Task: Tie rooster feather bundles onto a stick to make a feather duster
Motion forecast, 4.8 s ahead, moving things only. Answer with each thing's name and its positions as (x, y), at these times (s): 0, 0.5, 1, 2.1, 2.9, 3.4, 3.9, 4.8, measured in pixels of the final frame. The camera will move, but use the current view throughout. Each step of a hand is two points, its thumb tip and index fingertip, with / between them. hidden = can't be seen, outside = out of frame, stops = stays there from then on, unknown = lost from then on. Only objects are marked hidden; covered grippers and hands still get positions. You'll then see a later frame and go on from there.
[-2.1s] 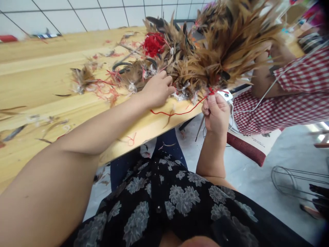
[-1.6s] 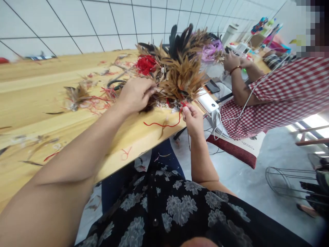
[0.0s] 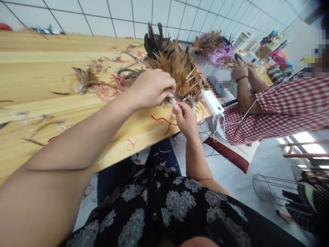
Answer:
feather duster on a stick: (175, 69) (179, 69) (179, 61) (183, 51) (178, 65) (143, 110) (174, 68) (180, 30)
red string: (164, 120) (165, 120) (165, 119) (170, 123) (185, 97) hidden hidden (186, 81)
left hand: (169, 92)/(170, 94) (168, 76)/(172, 68) (175, 85)/(181, 86) (179, 100)/(177, 95) (176, 92)/(174, 96) unknown
right hand: (172, 103)/(175, 112) (175, 103)/(172, 105) (177, 102)/(175, 104) (187, 97)/(183, 104) (196, 97)/(193, 98) (184, 107)/(179, 111) (194, 91)/(189, 92) (187, 76)/(183, 81)

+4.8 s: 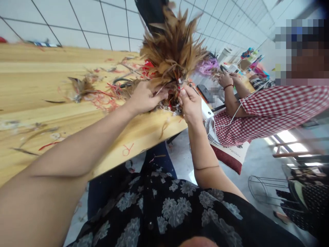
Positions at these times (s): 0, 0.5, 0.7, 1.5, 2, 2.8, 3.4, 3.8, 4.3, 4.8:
feather duster on a stick: (171, 48) (179, 60) (177, 60) (168, 58) (155, 56) (173, 70) (192, 72) (230, 91) (211, 89) (186, 83)
red string: (178, 89) (173, 98) (170, 95) (168, 92) (168, 95) (170, 99) (179, 105) (203, 120) (197, 117) (179, 108)
brown and black feather bundle: hidden hidden hidden hidden hidden hidden hidden (160, 96) (151, 93) (145, 80)
left hand: (168, 95)/(167, 96) (168, 97)/(165, 103) (169, 96)/(167, 100) (162, 95)/(167, 97) (165, 88)/(162, 94) (169, 98)/(168, 104) (171, 108)/(174, 108) (162, 100)/(164, 101) (154, 98)/(149, 98) (139, 83)/(136, 84)

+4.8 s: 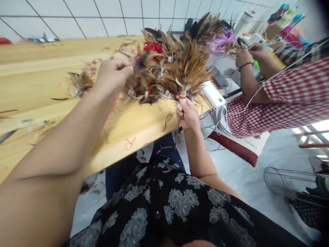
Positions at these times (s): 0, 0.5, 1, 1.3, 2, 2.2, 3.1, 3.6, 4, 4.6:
feather duster on a stick: (189, 65) (159, 60) (152, 56) (152, 53) (140, 46) (140, 46) (160, 28) (163, 31) (141, 78) (150, 32)
red string: (182, 97) (160, 91) hidden hidden hidden hidden (158, 106) (168, 96) (166, 95) (162, 92)
brown and black feather bundle: (141, 67) (95, 48) (147, 71) (152, 76) (149, 83) (150, 83) hidden hidden hidden hidden
left hand: (135, 72)/(132, 73) (127, 77)/(121, 75) (158, 102)/(154, 101) (159, 101)/(156, 100) (163, 106)/(160, 106) (164, 108)/(163, 107) (153, 94)/(154, 87) (161, 103)/(162, 109) (161, 106)/(163, 112) (158, 97)/(156, 102)
right hand: (178, 96)/(177, 98) (158, 93)/(155, 92) (153, 87)/(155, 98) (156, 90)/(153, 97) (159, 103)/(162, 114) (157, 112)/(159, 114) (159, 89)/(166, 102) (173, 87)/(169, 92) (176, 98)/(172, 100) (175, 83)/(167, 89)

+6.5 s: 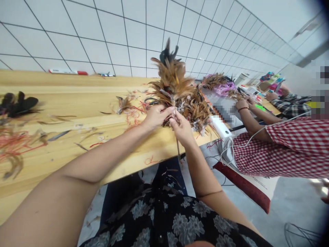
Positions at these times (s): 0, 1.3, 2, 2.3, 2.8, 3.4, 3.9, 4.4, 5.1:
feather duster on a stick: (172, 79) (183, 90) (185, 90) (190, 83) (159, 90) (175, 91) (182, 97) (198, 96) (254, 120)
red string: hidden hidden hidden (184, 117) (178, 113) (172, 116) (179, 120) (183, 125) (215, 138)
left hand: (178, 107)/(170, 116) (182, 121)/(174, 123) (182, 118)/(172, 120) (185, 122)/(178, 124) (182, 115)/(180, 115) (176, 118)/(169, 122) (179, 122)/(171, 127) (183, 122)/(174, 125) (177, 120)/(176, 121)
right hand: (168, 119)/(167, 111) (174, 117)/(176, 126) unknown

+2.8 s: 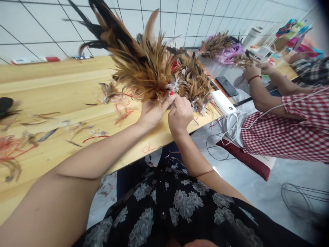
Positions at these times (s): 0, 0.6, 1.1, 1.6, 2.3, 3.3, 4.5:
feather duster on a stick: (141, 65) (163, 63) (172, 70) (193, 66) (266, 88) (207, 88) (197, 81)
red string: (171, 93) (165, 97) (173, 101) (179, 106) (217, 117) (205, 115) hidden
brown feather bundle with white base: hidden hidden hidden hidden (171, 99) (201, 103) (199, 101)
left hand: (176, 94)/(173, 94) (169, 99)/(162, 105) (173, 104)/(165, 110) (177, 103)/(169, 108) (172, 101)/(171, 103) (201, 99)/(208, 100) (198, 110)/(197, 109)
right hand: (176, 98)/(171, 96) (164, 105)/(165, 109) (167, 104)/(172, 110) (175, 103)/(178, 104) (225, 111)/(225, 118) (203, 117)/(199, 121) (198, 119)/(194, 120)

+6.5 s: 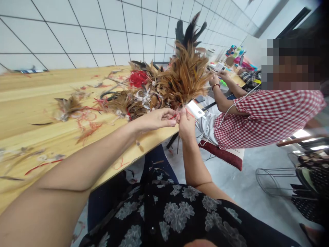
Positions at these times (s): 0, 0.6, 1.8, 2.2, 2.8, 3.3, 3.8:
feather duster on a stick: (186, 72) (181, 77) hidden (177, 73) (176, 73) (157, 75) (156, 84)
red string: (186, 113) (181, 112) hidden (173, 111) (174, 104) hidden hidden
left hand: (179, 124)/(176, 119) (171, 117)/(168, 124) unknown

